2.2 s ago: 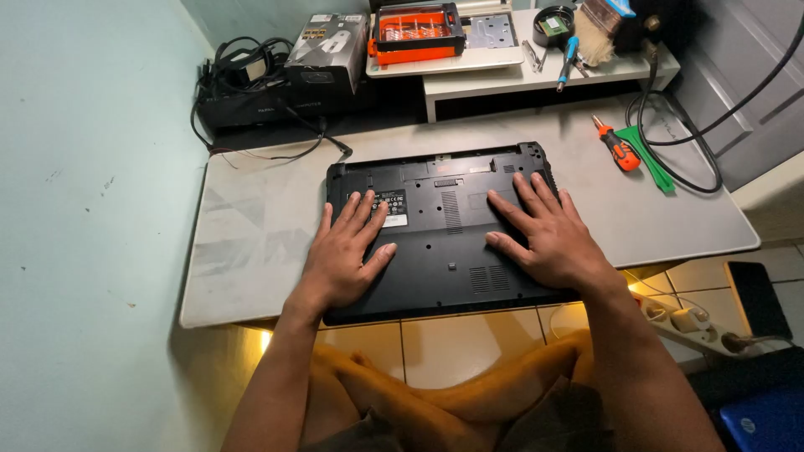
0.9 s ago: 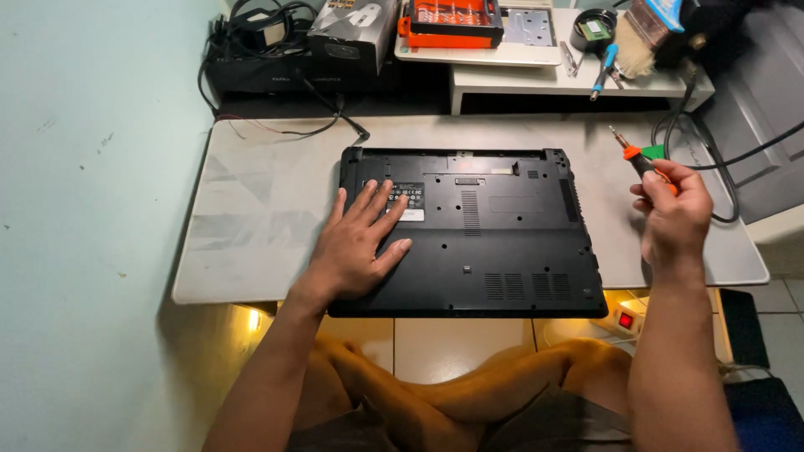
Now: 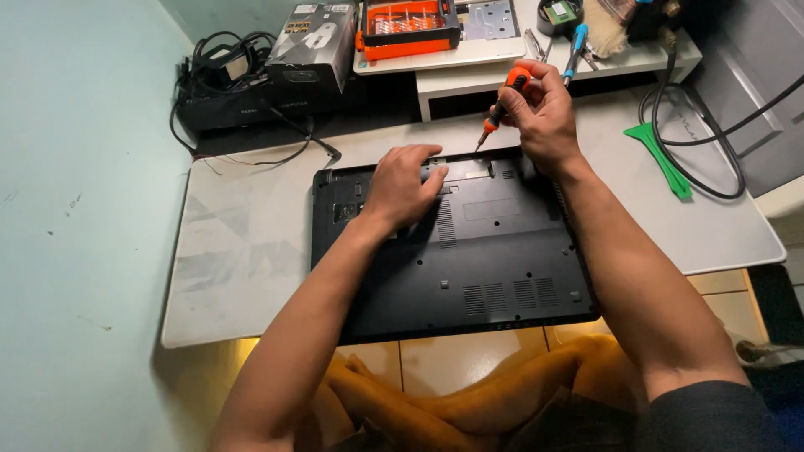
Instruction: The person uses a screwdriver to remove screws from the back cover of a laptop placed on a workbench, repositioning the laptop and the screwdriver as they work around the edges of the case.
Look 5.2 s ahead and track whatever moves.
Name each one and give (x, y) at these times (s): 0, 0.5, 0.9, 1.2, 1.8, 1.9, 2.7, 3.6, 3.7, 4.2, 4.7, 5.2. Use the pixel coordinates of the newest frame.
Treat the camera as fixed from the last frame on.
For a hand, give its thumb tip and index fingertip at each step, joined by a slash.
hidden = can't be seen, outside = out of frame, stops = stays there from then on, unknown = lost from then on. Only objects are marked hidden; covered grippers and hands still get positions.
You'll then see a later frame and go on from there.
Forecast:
orange and black screwdriver: (501, 105) (499, 108) (492, 109) (488, 114) (486, 116) (486, 115) (491, 117) (489, 113) (489, 115) (488, 113) (481, 117) (482, 117)
left hand: (442, 171)/(437, 150) (468, 151)/(482, 140) (467, 151)/(482, 141) (466, 152)/(482, 140) (467, 153)/(482, 145) (466, 154)/(482, 143) (463, 148)/(479, 139) (464, 144)/(477, 129) (470, 142)/(479, 120) (474, 146)/(485, 122) (480, 145)/(480, 133) (475, 148)/(478, 122)
right hand: (502, 95)/(514, 65) (499, 102)/(508, 65) (493, 109)/(501, 69) (490, 116)/(496, 75) (483, 119)/(487, 79) (483, 115)/(485, 76) (485, 117)/(487, 81) (501, 100)/(494, 75) (494, 109)/(491, 78) (497, 105)/(493, 74) (478, 127)/(484, 76) (485, 114)/(486, 73)

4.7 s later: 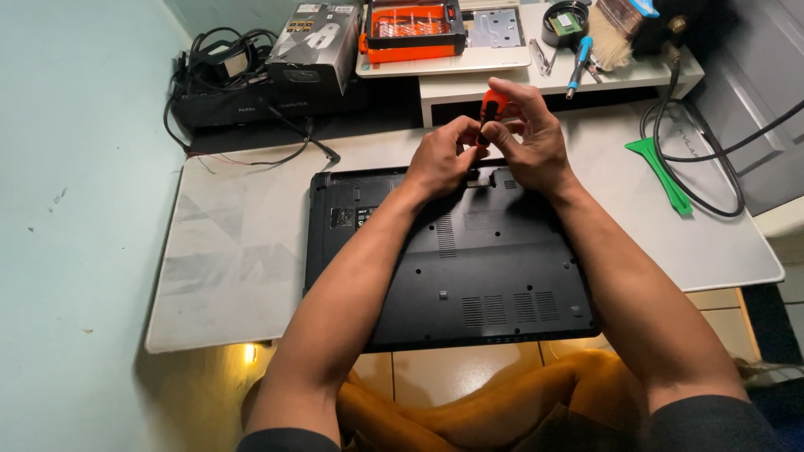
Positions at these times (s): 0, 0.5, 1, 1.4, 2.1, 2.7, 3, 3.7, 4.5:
left hand: (482, 150)/(483, 139) (477, 154)/(481, 128) (386, 163)/(376, 159) (380, 162)/(378, 163) (382, 161)/(380, 162) (382, 163)/(379, 163) (381, 163)/(380, 164) (385, 168)/(384, 166) (384, 161)/(383, 161)
right hand: (482, 132)/(490, 82) (489, 120)/(492, 79) (495, 116)/(495, 80) (496, 114)/(495, 76) (490, 120)/(497, 75) (498, 111)/(497, 78) (489, 118)/(498, 85) (506, 105)/(507, 64) (499, 107)/(507, 67)

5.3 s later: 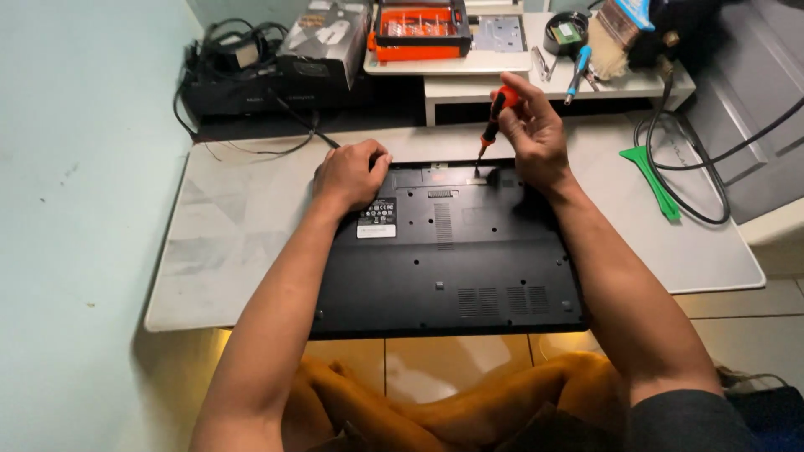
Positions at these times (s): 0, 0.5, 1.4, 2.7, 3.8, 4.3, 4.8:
orange and black screwdriver: (492, 123) (491, 123) (495, 123) (527, 114) (427, 121) (414, 122) (398, 129)
left hand: (384, 158)/(381, 159) (383, 159)/(381, 160) (383, 160)/(380, 161) (403, 345)/(418, 259) (346, 176)/(339, 149) (342, 177)/(339, 154) (339, 175)/(338, 156)
right hand: (497, 118)/(503, 76) (499, 118)/(501, 77) (496, 118)/(502, 82) (536, 101)/(550, 71) (422, 105)/(443, 78) (400, 120)/(417, 82) (386, 125)/(385, 95)

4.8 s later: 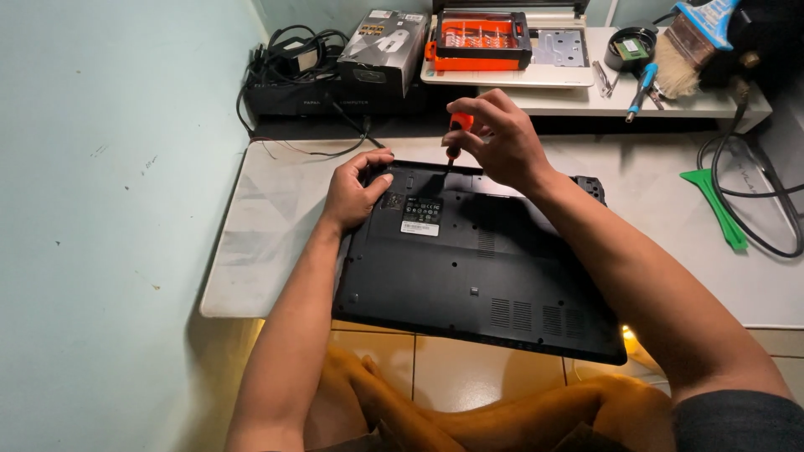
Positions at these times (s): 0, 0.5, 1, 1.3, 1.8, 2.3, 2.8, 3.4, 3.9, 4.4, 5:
black laptop: (481, 254) (483, 253) (485, 256) (487, 259) (484, 259) (479, 257) (476, 266) (475, 268) (467, 269) stops
orange and black screwdriver: (456, 138) (448, 135) (452, 135) (453, 138) (498, 106) (619, 115) (623, 133) (636, 130) (615, 148) (622, 147) (621, 152)
left hand: (391, 179)/(393, 160) (390, 177)/(392, 158) (376, 177)/(388, 160) stops
right hand: (444, 133)/(447, 104) (446, 123)/(430, 103) (450, 152)/(447, 96) (449, 156)/(445, 97) (488, 122)/(517, 49) (605, 128)/(652, 67) (607, 154)/(649, 90) (626, 145)/(665, 81) (600, 168)/(618, 112) (602, 165)/(623, 117) (608, 158)/(622, 117)

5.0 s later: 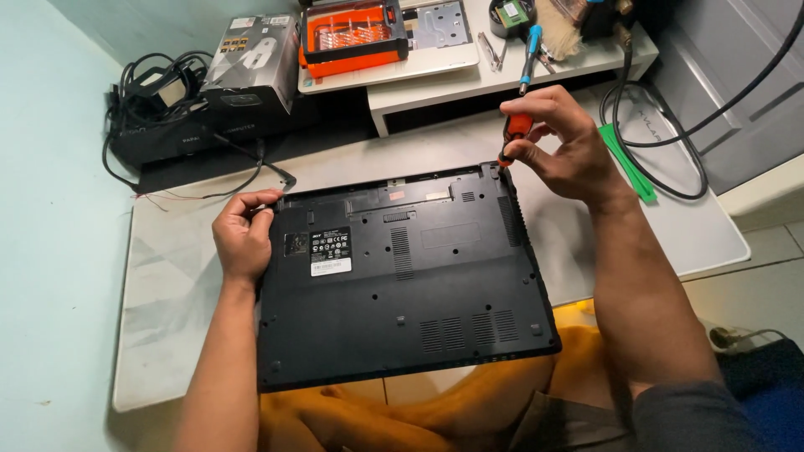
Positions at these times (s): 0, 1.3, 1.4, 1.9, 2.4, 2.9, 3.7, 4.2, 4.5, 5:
black laptop: (402, 274) (405, 271) (405, 270) (408, 268) (404, 266) (407, 269) (414, 271) (382, 280) (372, 281) (364, 279)
orange and black screwdriver: (513, 138) (521, 124) (526, 118) (517, 115) (518, 112) (514, 117) (508, 137) (506, 189) (517, 226) (522, 283)
left hand: (269, 211)/(276, 199) (274, 212)/(270, 198) (275, 210)/(271, 198) (440, 189)/(421, 183) (431, 173)/(428, 186) (435, 176)/(430, 187) (338, 374)/(312, 295) (266, 323)/(259, 264) (250, 298)/(237, 255) (246, 255)/(242, 227)
right hand: (501, 147)/(505, 101) (503, 153)/(502, 129) (509, 145)/(508, 121) (504, 141)/(512, 127) (503, 141)/(514, 128) (502, 145)/(510, 134) (511, 162)/(511, 155) (525, 214)/(515, 213) (534, 253)/(519, 249) (529, 307)/(508, 296)

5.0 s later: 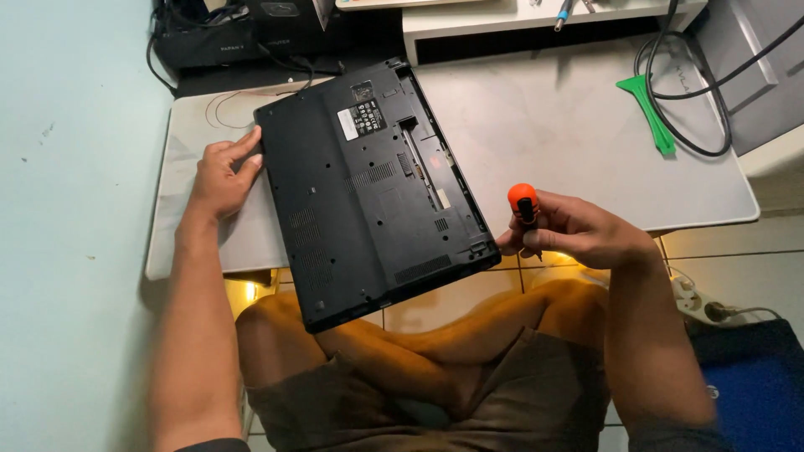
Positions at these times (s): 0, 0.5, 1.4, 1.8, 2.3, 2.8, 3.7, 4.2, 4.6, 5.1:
orange and black screwdriver: (528, 213) (520, 161) (461, 203) (465, 216) (464, 214) (458, 210) (453, 218) (487, 194) (523, 149) (531, 157)
left hand: (260, 164)/(258, 134) (264, 157)/(265, 129) (268, 157)/(265, 128) (293, 188)/(290, 164) (295, 195)/(295, 172) (329, 182)/(328, 160) (445, 234)/(442, 223) (433, 219)/(444, 205) (355, 112)/(332, 91) (370, 87)/(336, 80)
right hand: (530, 237)/(511, 225) (509, 182)/(501, 155) (453, 230)/(444, 182) (455, 243)/(454, 208) (462, 244)/(449, 219) (456, 230)/(447, 170) (460, 245)/(437, 190) (476, 212)/(497, 132) (523, 169)/(532, 139) (503, 289)/(539, 242)

